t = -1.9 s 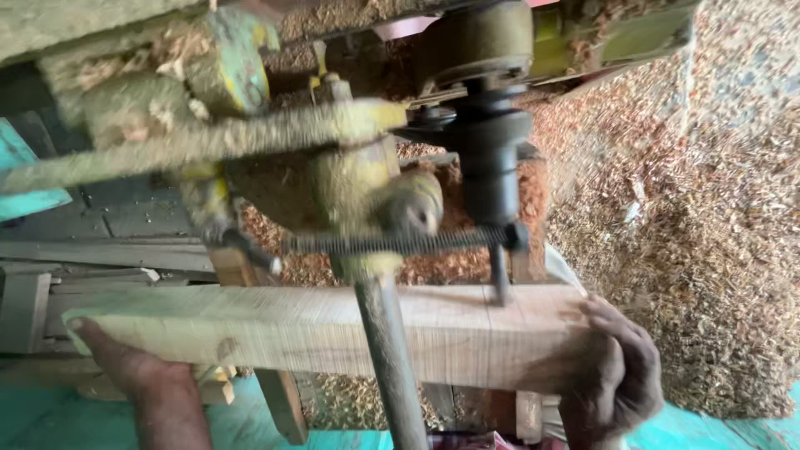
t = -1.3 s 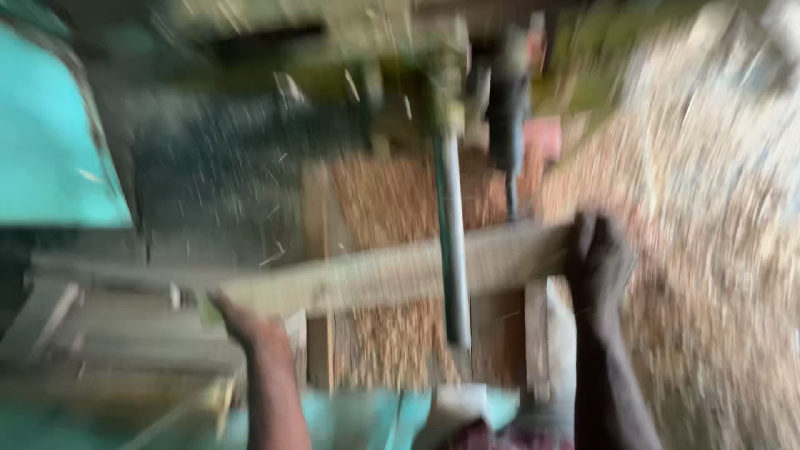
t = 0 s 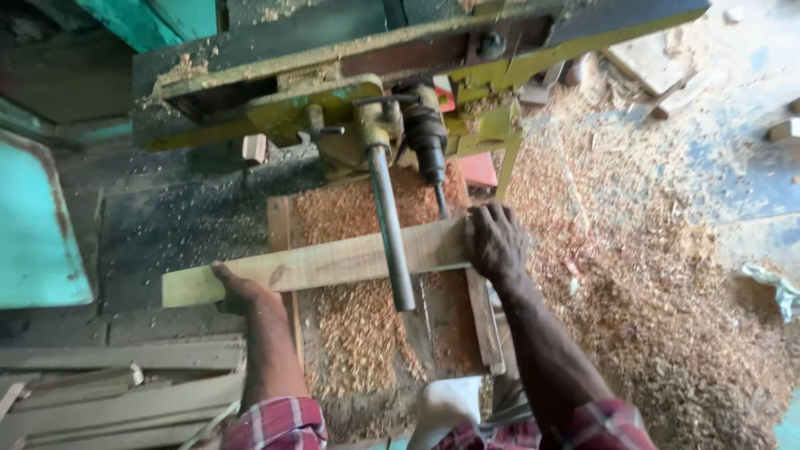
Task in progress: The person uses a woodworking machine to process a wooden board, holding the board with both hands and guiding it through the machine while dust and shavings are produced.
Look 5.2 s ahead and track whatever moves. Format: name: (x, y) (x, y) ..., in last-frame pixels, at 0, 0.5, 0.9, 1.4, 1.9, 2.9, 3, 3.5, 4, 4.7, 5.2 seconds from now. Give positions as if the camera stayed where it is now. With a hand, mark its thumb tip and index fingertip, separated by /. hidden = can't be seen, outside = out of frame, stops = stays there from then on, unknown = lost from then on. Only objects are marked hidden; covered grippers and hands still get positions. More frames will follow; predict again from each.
pale tapered wooden board: (338, 262) (347, 249) (349, 243) (353, 253) (360, 264) (349, 250) (349, 244) (341, 239) (334, 240) (340, 241) (309, 254)
left hand: (217, 261)/(225, 288) (216, 246)/(227, 275) (218, 240)/(232, 265) (203, 270)/(229, 269) (214, 304)/(240, 305) (200, 267)/(226, 276) (201, 249)/(227, 261) (201, 226)/(229, 237) (193, 235)/(221, 242) (196, 242)/(223, 257) (269, 183)/(288, 204)
right hand: (469, 219)/(475, 211) (497, 199)/(493, 205) (516, 199)/(507, 210) (502, 185)/(501, 197) (495, 177)/(495, 181) (497, 178)/(499, 184) (504, 184)/(503, 188) (510, 199)/(506, 207) (507, 193)/(503, 210) (506, 184)/(505, 197) (484, 194)/(488, 201)

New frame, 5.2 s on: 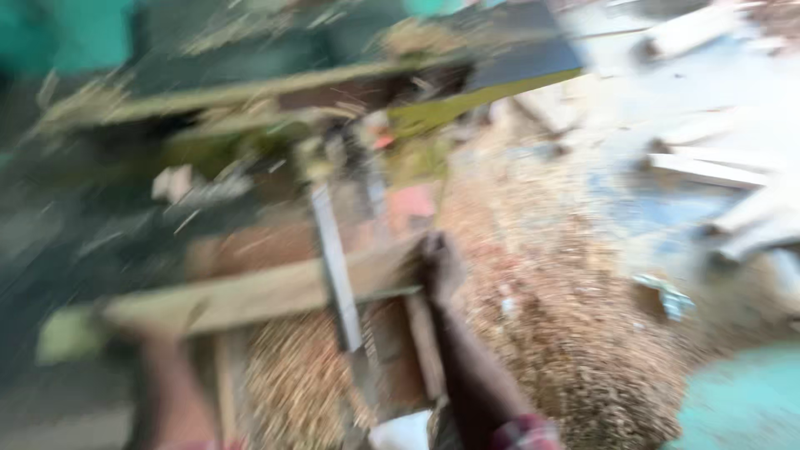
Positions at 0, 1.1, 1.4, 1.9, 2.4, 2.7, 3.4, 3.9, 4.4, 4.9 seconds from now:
pale tapered wooden board: (250, 297) (289, 291) (288, 293) (292, 301) (378, 279) (354, 250) (305, 272) (323, 269) (320, 271) (303, 277)
left hand: (209, 221)/(227, 244) (114, 305)/(147, 317) (111, 313)/(146, 329) (114, 331)/(157, 345) (251, 249)/(247, 286) (222, 227)/(216, 270) (131, 262)/(132, 304) (153, 255)/(163, 278) (148, 272)/(171, 282) (120, 287)/(146, 298)
right hand: (431, 235)/(434, 242) (451, 228)/(448, 234) (452, 226)/(447, 230) (441, 221)/(438, 225) (411, 203)/(409, 211) (424, 191)/(422, 202) (469, 229)/(464, 240) (484, 225)/(479, 240) (476, 222)/(473, 225) (455, 218)/(452, 223)

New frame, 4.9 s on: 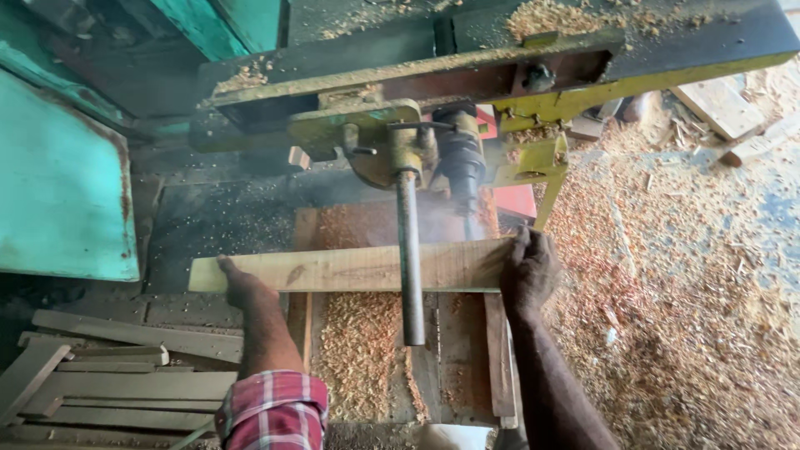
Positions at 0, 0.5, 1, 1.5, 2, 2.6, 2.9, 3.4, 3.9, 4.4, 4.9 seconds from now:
left hand: (220, 256)/(241, 267) (218, 239)/(239, 253) (233, 216)/(250, 233) (286, 191)/(299, 211) (245, 236)/(264, 253) (230, 255)/(249, 273) (233, 252)/(251, 271) stops

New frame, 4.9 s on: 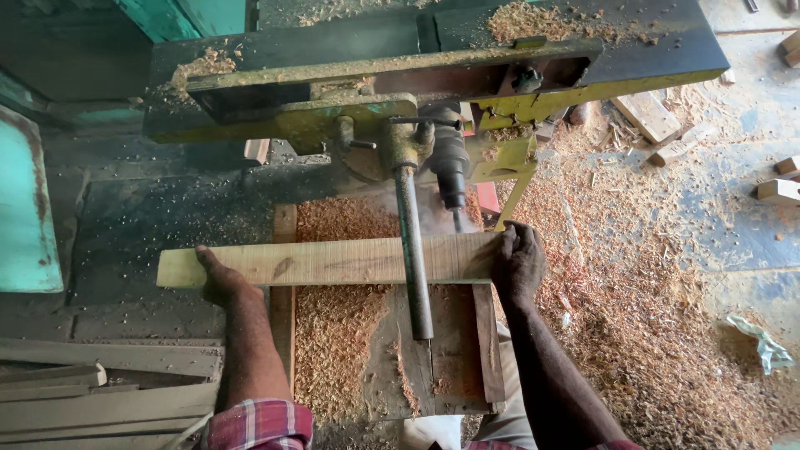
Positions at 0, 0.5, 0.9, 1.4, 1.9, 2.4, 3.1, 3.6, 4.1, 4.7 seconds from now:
left hand: (197, 248)/(218, 267) (196, 246)/(217, 266) (194, 245)/(215, 263) (196, 232)/(217, 246) (196, 229)/(216, 244) (196, 222)/(215, 240) (190, 221)/(209, 241) (190, 244)/(208, 275) (186, 237)/(207, 264) (369, 246)/(338, 236)

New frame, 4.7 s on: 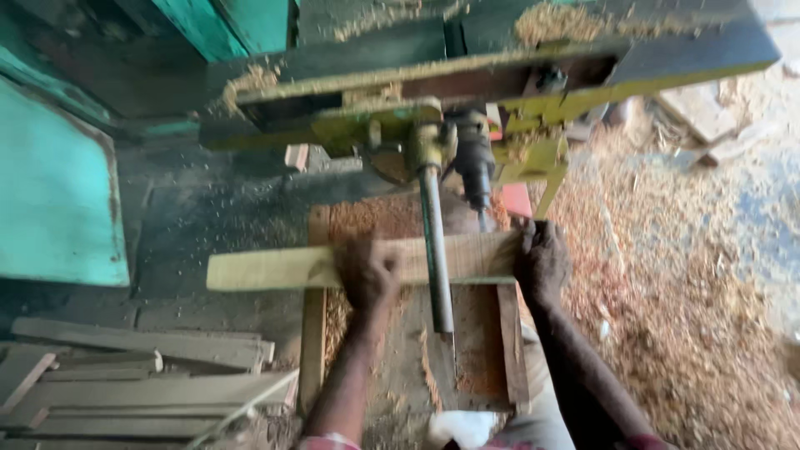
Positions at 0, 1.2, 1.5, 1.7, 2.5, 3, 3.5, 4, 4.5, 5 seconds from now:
pale tapered wooden board: (375, 262) (392, 250) (392, 251) (391, 251) (388, 254) stops
left hand: (396, 243)/(368, 233) (411, 235)/(397, 234) stops

